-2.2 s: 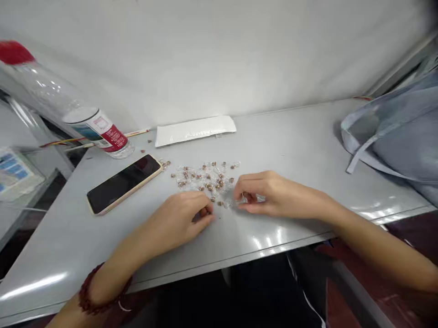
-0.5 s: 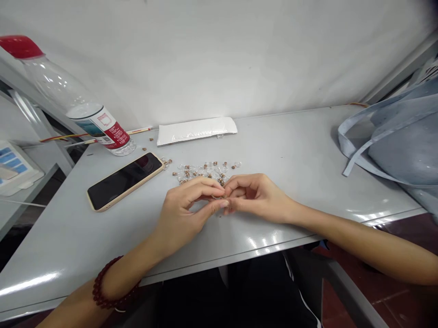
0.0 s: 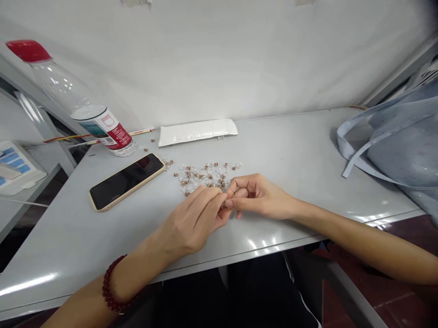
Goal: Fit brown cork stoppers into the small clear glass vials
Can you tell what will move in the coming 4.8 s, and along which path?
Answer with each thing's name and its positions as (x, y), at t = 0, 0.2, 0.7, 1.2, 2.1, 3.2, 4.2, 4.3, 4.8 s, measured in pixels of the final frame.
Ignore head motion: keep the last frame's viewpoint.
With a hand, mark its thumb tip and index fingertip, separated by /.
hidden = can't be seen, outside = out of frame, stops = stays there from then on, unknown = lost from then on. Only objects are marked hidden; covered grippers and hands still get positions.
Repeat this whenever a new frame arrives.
small clear glass vial: hidden hidden hidden (251, 201) (227, 208) hidden hidden hidden hidden
brown cork stopper: (200, 223) (200, 223) (200, 223) (201, 223) (223, 210) hidden hidden hidden hidden
small clear glass vial: hidden hidden hidden hidden hidden hidden (242, 192) (242, 193) (230, 207)
left hand: (224, 207)/(231, 202) (224, 209)/(228, 204) (204, 190)/(205, 192) (195, 223)/(200, 228) (228, 212)/(220, 215) (235, 225)/(227, 230) (196, 225)/(202, 223) (198, 226)/(205, 229) (202, 224)/(205, 234)
right hand: (224, 206)/(226, 204) (224, 209)/(223, 207) (263, 209)/(262, 199) (262, 203)/(261, 205) (233, 212)/(226, 214) (233, 225)/(227, 225) (246, 196)/(239, 201) (245, 197)/(239, 199) (234, 214)/(230, 210)

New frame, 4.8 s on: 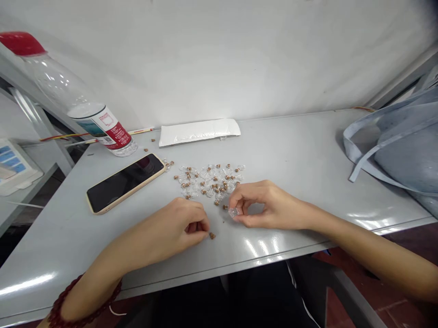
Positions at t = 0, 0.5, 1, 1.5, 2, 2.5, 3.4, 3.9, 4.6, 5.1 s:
small clear glass vial: (233, 212) (228, 214) (229, 214) (238, 233) (234, 238) (235, 219) hidden hidden hidden hidden
brown cork stopper: (207, 231) (227, 206) (228, 207) (237, 228) (236, 231) (236, 215) hidden hidden hidden hidden
left hand: (204, 230)/(207, 240) (225, 210)/(227, 216) (225, 209)/(228, 215) (229, 231)/(238, 233) (234, 243)/(234, 238) (232, 243)/(225, 223) (193, 221)/(197, 227) (156, 183)/(157, 185) (191, 179)/(197, 182) (180, 179)/(183, 181)
right hand: (238, 220)/(233, 216) (230, 226)/(231, 212) (231, 227)/(238, 218) (239, 249)/(246, 231) (242, 251)/(248, 232) (236, 228)/(244, 219) (238, 188)/(242, 190) (229, 212)/(220, 197) (231, 210)/(223, 191) (243, 196)/(241, 194)

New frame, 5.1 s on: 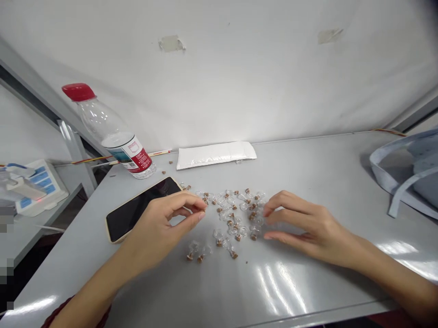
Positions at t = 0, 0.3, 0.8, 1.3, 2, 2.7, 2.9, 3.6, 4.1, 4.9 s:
left hand: (202, 211)/(205, 213) (194, 204)/(197, 202) (190, 197)/(192, 193) (173, 184)/(173, 182) (194, 195)/(195, 192) (194, 202)/(197, 201) (198, 218)/(199, 212) (204, 221)/(202, 219) (208, 222)/(209, 223) (215, 221)/(212, 226)
right hand: (271, 235)/(268, 232) (283, 190)/(291, 202) (271, 195)/(260, 188) (269, 193)/(261, 192) (267, 198)/(259, 197) (268, 199)/(259, 196) (269, 199)/(260, 196) (274, 188)/(266, 186) (225, 220)/(218, 216) (223, 225)/(220, 229)

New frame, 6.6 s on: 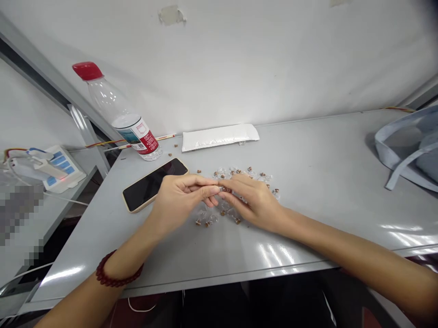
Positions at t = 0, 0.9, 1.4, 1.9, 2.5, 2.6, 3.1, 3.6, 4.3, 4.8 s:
left hand: (219, 187)/(220, 187) (217, 188)/(220, 184) (220, 193)/(218, 196) (199, 211)/(193, 216) (206, 207)/(202, 219) (207, 205)/(205, 217) (203, 203)/(200, 215) (216, 198)/(216, 209) (207, 183)/(196, 196) (207, 200)/(205, 208)
right hand: (223, 194)/(216, 195) (223, 195)/(210, 192) (224, 192)/(215, 196) (215, 218)/(209, 209) (216, 216)/(213, 215) (217, 213)/(212, 213) (218, 206)/(219, 208) (217, 203)/(217, 205) (222, 192)/(222, 196) (233, 201)/(225, 204)

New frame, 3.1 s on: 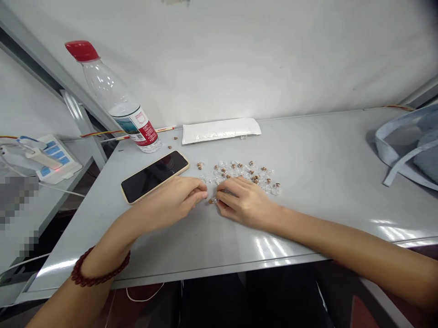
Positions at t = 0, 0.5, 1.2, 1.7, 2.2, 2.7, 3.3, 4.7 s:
left hand: (205, 195)/(201, 207) (218, 191)/(218, 201) (208, 175)/(198, 188) (208, 193)/(207, 201) (227, 198)/(224, 202) (225, 189)/(215, 208) (213, 187)/(193, 203) (203, 171)/(192, 187)
right hand: (220, 198)/(220, 201) (219, 196)/(218, 198) (223, 185)/(223, 189) (235, 194)/(227, 197) (230, 193)/(228, 194) (229, 194)/(228, 195) (242, 211)/(231, 220) (212, 167)/(204, 167)

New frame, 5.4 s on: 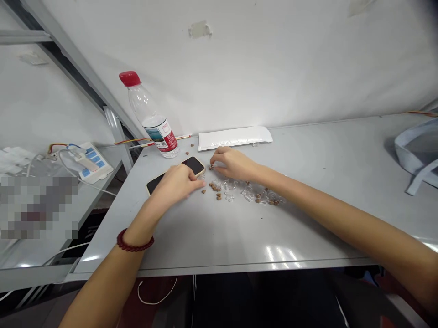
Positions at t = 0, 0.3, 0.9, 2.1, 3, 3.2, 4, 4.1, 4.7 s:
left hand: (205, 181)/(197, 189) (211, 174)/(206, 175) (216, 174)/(211, 176) (212, 182)/(207, 183) (226, 203)/(218, 191) (226, 196)/(218, 189) (220, 182)/(201, 189) (221, 187)/(201, 192) (225, 173)/(219, 189)
right hand: (218, 168)/(213, 167) (219, 162)/(216, 164) (212, 169)/(211, 177) (219, 178)/(213, 181) (243, 172)/(234, 168) (246, 170)/(240, 169) (241, 173)/(237, 174) (238, 171)/(236, 171) (233, 168)/(226, 165)

